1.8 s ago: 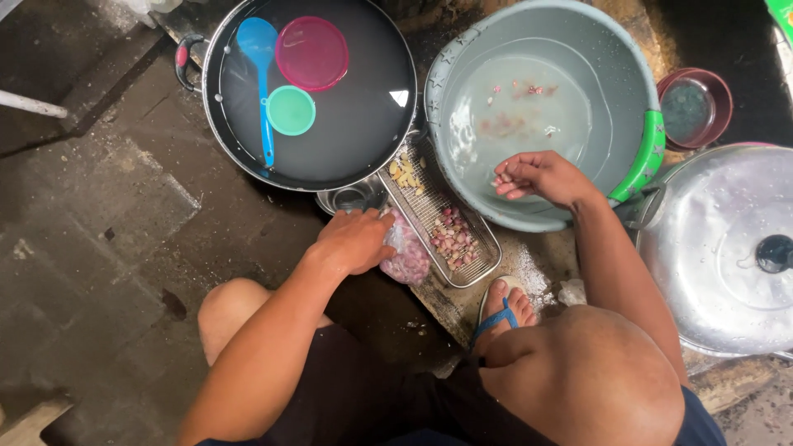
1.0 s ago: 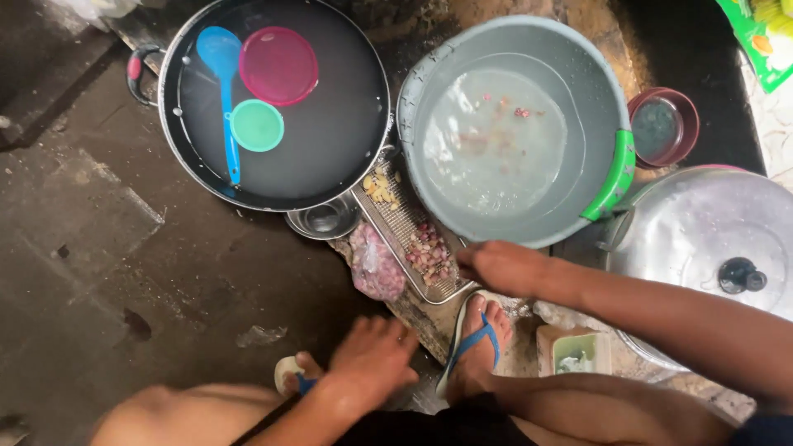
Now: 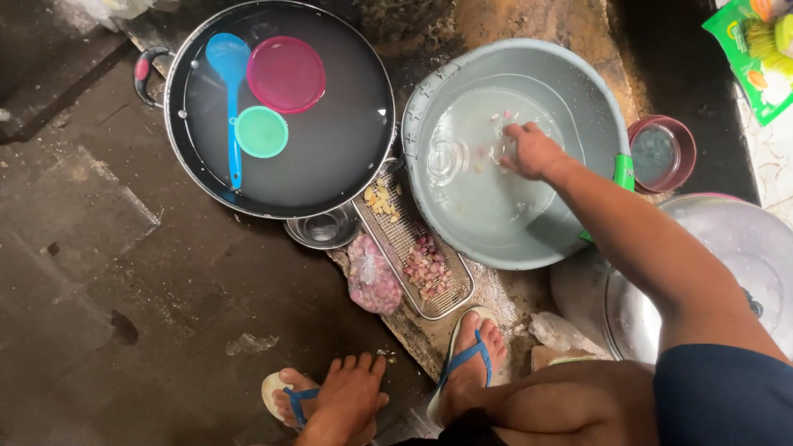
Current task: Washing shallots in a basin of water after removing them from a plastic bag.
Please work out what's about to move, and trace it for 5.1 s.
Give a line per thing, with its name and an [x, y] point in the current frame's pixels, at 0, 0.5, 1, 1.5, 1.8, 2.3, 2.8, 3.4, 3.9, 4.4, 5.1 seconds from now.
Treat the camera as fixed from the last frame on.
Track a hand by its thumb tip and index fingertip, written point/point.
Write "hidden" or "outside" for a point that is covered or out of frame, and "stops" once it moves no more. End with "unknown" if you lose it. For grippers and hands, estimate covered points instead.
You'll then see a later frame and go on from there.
handful of peeled shallots: hidden hidden hidden [457, 198] [461, 195] [467, 199] [468, 267] hidden hidden hidden hidden
right hand: [506, 162]/[507, 132] [479, 180]/[469, 146] [459, 189]/[440, 178] [462, 190]/[445, 192] [460, 196]/[451, 193] [467, 206]/[459, 208] [472, 282]/[466, 282] [464, 286]/[456, 290] [468, 278]/[438, 279] [447, 188]/[448, 151] [474, 222]/[479, 221]

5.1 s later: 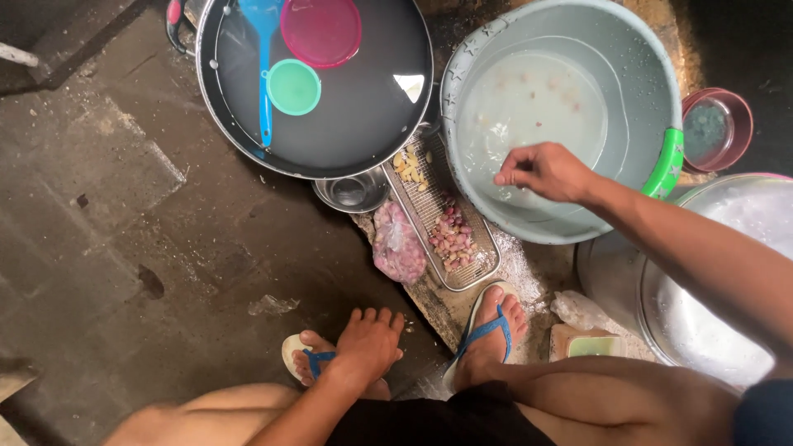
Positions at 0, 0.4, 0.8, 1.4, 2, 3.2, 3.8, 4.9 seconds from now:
right hand: [500, 184]/[505, 185] [535, 168]/[533, 164] [524, 173]/[514, 169] [521, 178]/[518, 176] [519, 203]/[521, 202] [500, 220]/[485, 218] [509, 130]/[500, 123] [487, 213]/[474, 209]

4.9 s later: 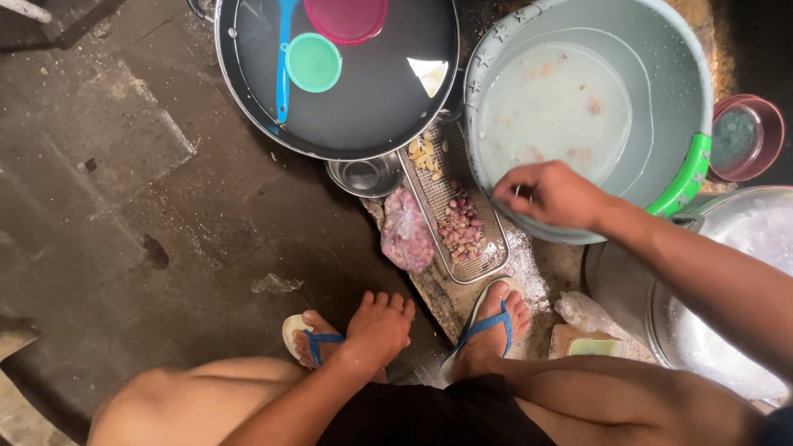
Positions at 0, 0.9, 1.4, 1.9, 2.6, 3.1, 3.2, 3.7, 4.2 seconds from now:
left hand: [405, 336]/[402, 300] [428, 265]/[421, 264] [454, 203]/[450, 208] [497, 170]/[490, 183] [394, 313]/[391, 277] [392, 312]/[393, 278] [391, 309]/[392, 272] [389, 316]/[389, 274] [388, 320]/[388, 278]
right hand: [511, 204]/[497, 199] [492, 169]/[491, 166] [541, 186]/[535, 177] [531, 175]/[527, 169] [510, 178]/[505, 173] [495, 215]/[498, 215] [545, 167]/[527, 164] [576, 146]/[577, 109] [554, 143]/[540, 140]

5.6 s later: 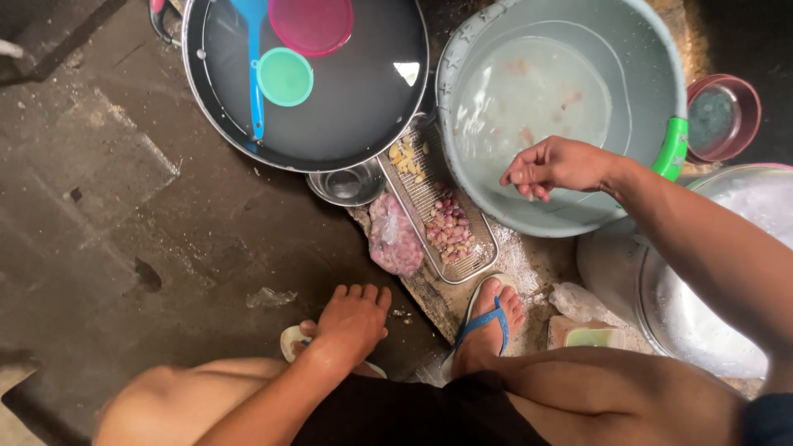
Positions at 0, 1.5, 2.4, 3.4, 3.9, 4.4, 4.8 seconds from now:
right hand: [514, 180]/[509, 189] [561, 135]/[559, 130] [541, 145]/[527, 131] [496, 149]/[479, 122] [483, 163]/[475, 156] [513, 172]/[491, 155] [498, 170]/[486, 163]

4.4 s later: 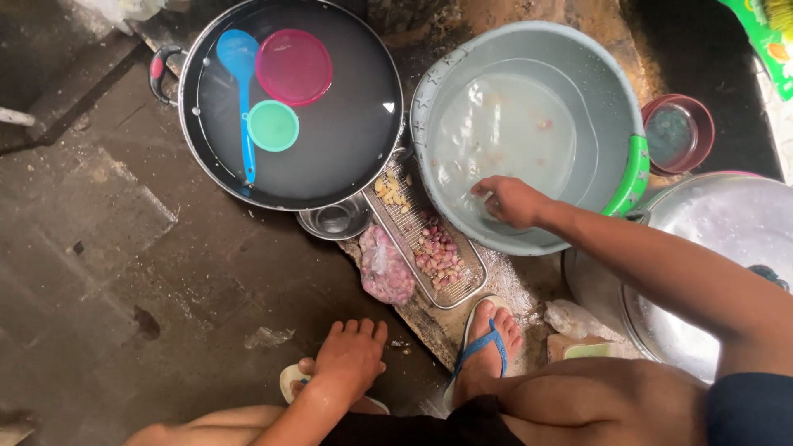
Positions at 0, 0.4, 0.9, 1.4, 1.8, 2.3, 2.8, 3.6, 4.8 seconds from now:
left hand: [379, 363]/[374, 322] [378, 363]/[374, 320] [380, 360]/[376, 317] [382, 358]/[378, 316] [382, 357]/[379, 317] [379, 370]/[374, 328] [377, 370]/[372, 329] [376, 362]/[373, 322] [361, 269]/[354, 273]
right hand: [500, 208]/[478, 192] [485, 207]/[474, 199] [491, 221]/[479, 219] [495, 229]/[485, 229] [493, 235]/[490, 234] [498, 176]/[483, 140] [482, 198]/[476, 197] [517, 214]/[507, 213] unknown

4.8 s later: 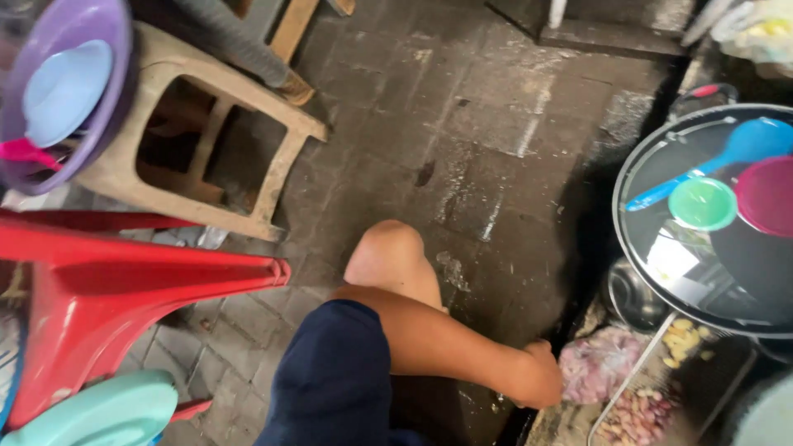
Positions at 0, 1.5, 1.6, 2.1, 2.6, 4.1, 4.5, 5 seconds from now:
left hand: [575, 350]/[565, 344] [543, 405]/[571, 382] [544, 405]/[572, 383] [534, 405]/[567, 384] [521, 410]/[552, 385] [538, 408]/[573, 388] stops

